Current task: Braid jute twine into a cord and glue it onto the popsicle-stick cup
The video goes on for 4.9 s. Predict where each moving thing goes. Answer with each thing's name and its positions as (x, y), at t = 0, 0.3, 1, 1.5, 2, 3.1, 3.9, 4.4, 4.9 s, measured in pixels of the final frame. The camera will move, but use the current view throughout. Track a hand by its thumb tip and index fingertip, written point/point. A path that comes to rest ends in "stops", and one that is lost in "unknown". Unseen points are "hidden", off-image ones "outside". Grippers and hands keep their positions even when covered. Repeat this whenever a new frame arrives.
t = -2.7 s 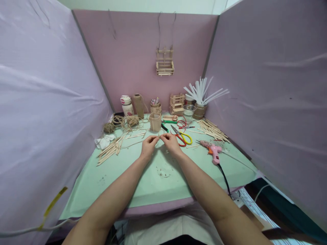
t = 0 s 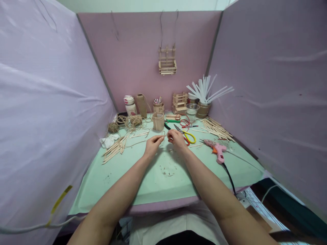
right hand: (170, 130)/(170, 134) (166, 131)/(164, 136) (168, 130)/(169, 137) (164, 135)/(163, 136) (166, 132)/(166, 134) (164, 135)/(164, 136) stops

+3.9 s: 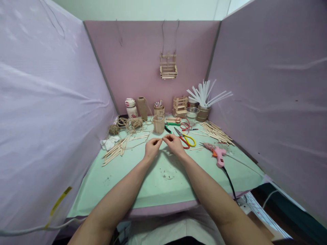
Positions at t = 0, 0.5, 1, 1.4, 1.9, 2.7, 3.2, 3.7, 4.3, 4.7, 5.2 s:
left hand: (162, 140)/(163, 141) (162, 139)/(162, 140) (163, 139)/(162, 139) (163, 139)/(162, 140) (163, 140)/(162, 140) (168, 143)/(168, 145) (165, 140)/(167, 141) (168, 144)/(170, 144) (162, 139)/(163, 138) (164, 140)/(165, 140) (166, 140)/(167, 145)
right hand: (164, 138)/(164, 139) (163, 138)/(163, 140) (164, 138)/(164, 139) (164, 138)/(163, 140) (164, 138)/(163, 140) (170, 133)/(172, 136) (167, 133)/(166, 138) (167, 134)/(169, 136) (166, 139)/(163, 136) (164, 138)/(164, 139) (165, 138)/(166, 140)

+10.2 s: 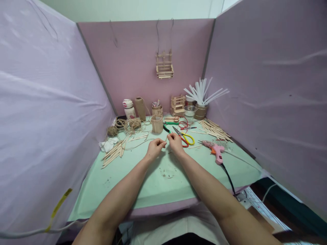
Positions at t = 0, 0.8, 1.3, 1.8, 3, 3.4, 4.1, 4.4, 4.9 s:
left hand: (166, 142)/(165, 146) (162, 139)/(164, 139) (168, 141)/(168, 143) (162, 138)/(163, 138) (162, 139)/(164, 140) (162, 139)/(164, 141) (161, 138)/(162, 139) stops
right hand: (168, 135)/(168, 138) (165, 133)/(164, 138) (167, 133)/(168, 136) (166, 139)/(161, 135) unknown

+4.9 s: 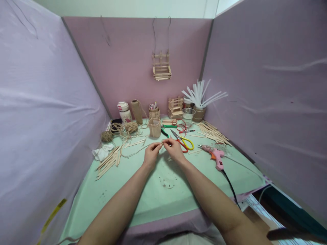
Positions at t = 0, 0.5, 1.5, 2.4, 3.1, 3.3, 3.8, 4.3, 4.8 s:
jute twine cord: (162, 143) (161, 143) (160, 147) (167, 149) (162, 145) (161, 146) (164, 148) (163, 147) (160, 146)
left hand: (162, 145)/(162, 144) (161, 144)/(161, 144) (160, 145)/(161, 147) (167, 150)/(166, 155) (162, 146)/(163, 146) (162, 147)/(164, 147) (165, 150)/(167, 150) (164, 148)/(165, 148) (160, 148)/(162, 147)

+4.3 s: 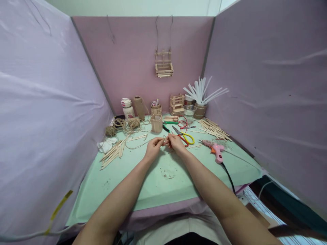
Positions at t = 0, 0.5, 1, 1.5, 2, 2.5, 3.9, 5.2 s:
right hand: (167, 133)/(167, 138) (163, 139)/(161, 139) (165, 135)/(165, 138) (165, 136)/(165, 138) (164, 137)/(164, 139) (163, 137)/(163, 140) (163, 138)/(163, 140) (163, 140)/(163, 142)

